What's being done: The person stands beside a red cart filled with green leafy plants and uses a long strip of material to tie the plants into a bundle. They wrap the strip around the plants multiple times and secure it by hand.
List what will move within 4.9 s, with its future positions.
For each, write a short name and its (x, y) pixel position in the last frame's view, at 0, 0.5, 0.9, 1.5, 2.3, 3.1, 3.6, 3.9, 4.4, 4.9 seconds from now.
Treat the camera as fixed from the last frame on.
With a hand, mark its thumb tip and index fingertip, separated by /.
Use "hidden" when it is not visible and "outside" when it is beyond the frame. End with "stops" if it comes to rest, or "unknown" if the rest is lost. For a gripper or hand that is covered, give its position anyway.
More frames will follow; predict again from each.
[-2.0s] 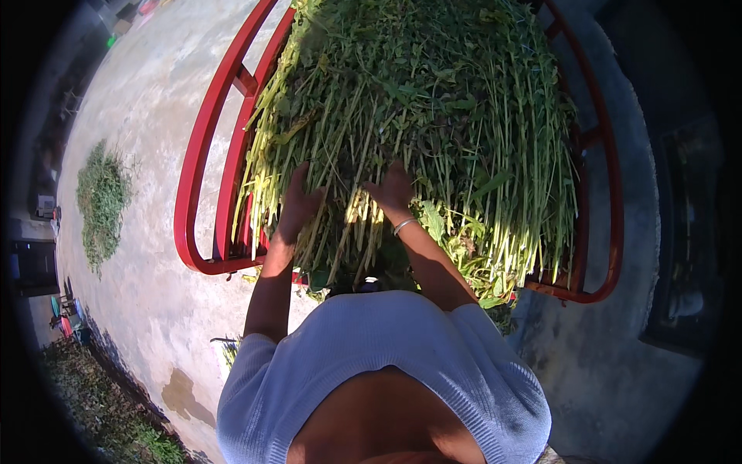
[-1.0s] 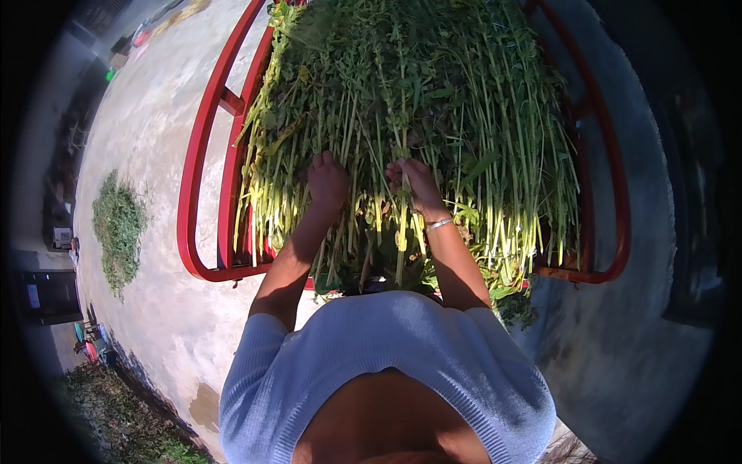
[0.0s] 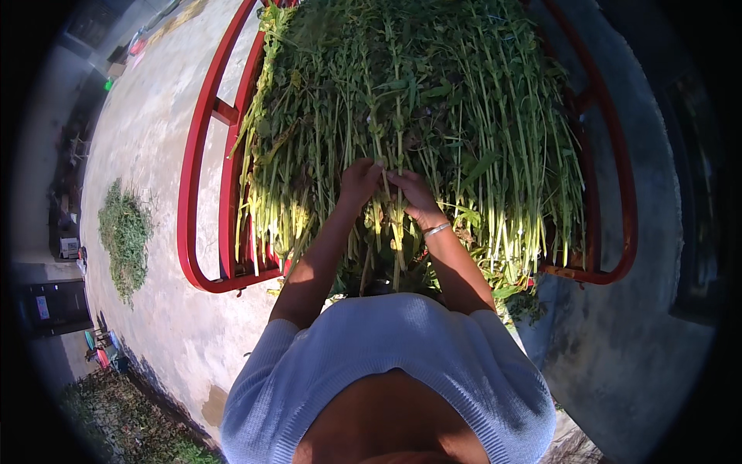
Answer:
bunch of green stalks: (391, 133) (398, 144) (388, 154) (329, 147) (281, 153) (298, 152) (291, 163) (294, 158) (321, 146) (342, 148)
left hand: (381, 169)/(376, 167) (394, 214)/(398, 211) (394, 229)/(401, 229) (311, 225)/(330, 221) (259, 266)/(273, 244) (294, 259)/(304, 247) (285, 257)/(310, 257) (293, 254)/(311, 261) (325, 238)/(336, 244) (348, 219)/(360, 225)
right hand: (393, 173)/(387, 175) (407, 175)/(405, 168) (391, 174)/(394, 168) (334, 177)/(339, 166) (391, 128)/(402, 117) (354, 130)/(359, 138) (373, 109)/(374, 121) (386, 127)/(388, 135) (401, 142)/(404, 151) (378, 145)/(378, 152)

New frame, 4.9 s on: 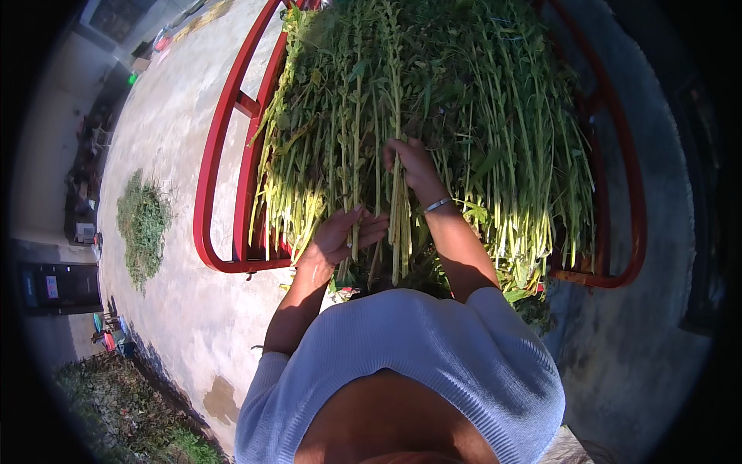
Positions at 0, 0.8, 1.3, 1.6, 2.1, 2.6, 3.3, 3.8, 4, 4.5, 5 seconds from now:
bunch of green stalks: (354, 139) (357, 148) (328, 112) (332, 101) (342, 128) (361, 132) (355, 144) (349, 125) (325, 115) (303, 108) (328, 131)
thin leafy weed stem: hidden hidden hidden hidden hidden hidden hidden hidden hidden (378, 112) (298, 100)
left hand: (357, 206)/(367, 213) (340, 205)/(369, 211) (288, 183)/(314, 181) (287, 182)/(314, 180) (316, 210)/(324, 203) (352, 229)/(351, 213) (355, 230)/(348, 213) (327, 201)/(337, 201) (300, 190)/(309, 190) (260, 176)/(280, 174) (310, 206)/(316, 197)
right hand: (389, 139)/(389, 146) (348, 146)/(364, 146) (357, 122)/(358, 123) (346, 103)/(340, 107) (341, 189)/(336, 202) (346, 209)/(352, 204) (357, 222)/(357, 212) (331, 252)/(332, 245) (335, 216)/(337, 200) (374, 174)/(380, 173) (328, 202)/(340, 201)

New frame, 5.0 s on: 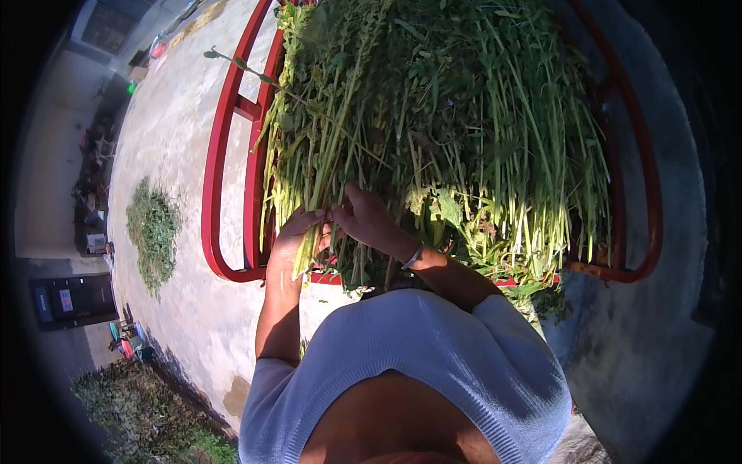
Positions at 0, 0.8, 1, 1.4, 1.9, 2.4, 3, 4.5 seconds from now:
bunch of green stalks: (333, 133) (339, 132) (366, 130) (413, 122) (437, 103) (429, 130) (434, 130) (533, 103)
left hand: (320, 213)/(326, 203) (326, 199)/(335, 187) (382, 214)/(372, 200) (465, 224)/(440, 205) (393, 171)/(378, 157) (397, 184)/(391, 180) (407, 145)/(432, 150) (445, 117)/(453, 123)
right hand: (338, 207)/(350, 204) (354, 162)/(346, 169) (373, 178)/(364, 184) (432, 185)/(430, 182) (472, 167)/(466, 154) (442, 204)/(444, 193) (451, 204)/(452, 200) (530, 188)/(558, 160)

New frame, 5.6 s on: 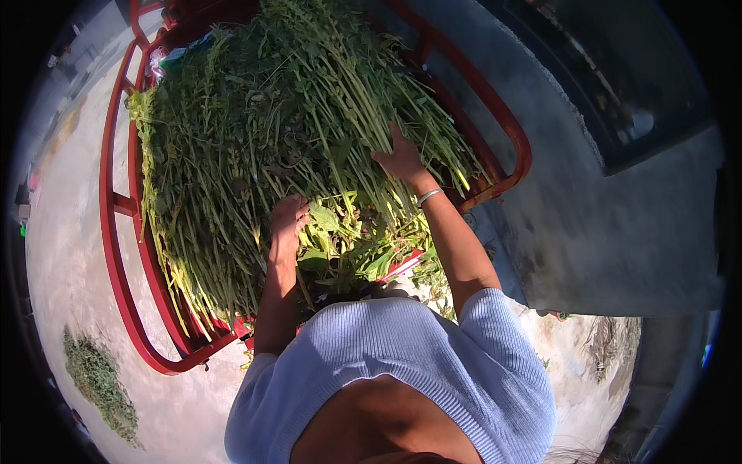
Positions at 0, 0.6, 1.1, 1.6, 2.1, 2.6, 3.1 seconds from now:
bunch of green stalks: (354, 104) (331, 109) (348, 84) (346, 86) (345, 81) (345, 68) (342, 64)
dark tying strip: hidden (358, 73) (358, 73) (363, 77) (344, 93) (325, 108) (320, 115)
left hand: (296, 199)/(299, 199) (352, 91)/(296, 96) (367, 121)/(346, 96) (380, 124)/(349, 98) (372, 104)/(340, 99) (368, 93)/(344, 80) (357, 59)/(358, 68)
right hand: (372, 159)/(390, 124) (548, 217)/(549, 203) (543, 167)/(540, 157) (432, 55)/(427, 53) (392, 74)/(391, 85) (379, 58)/(375, 59) (339, 52)/(339, 52)

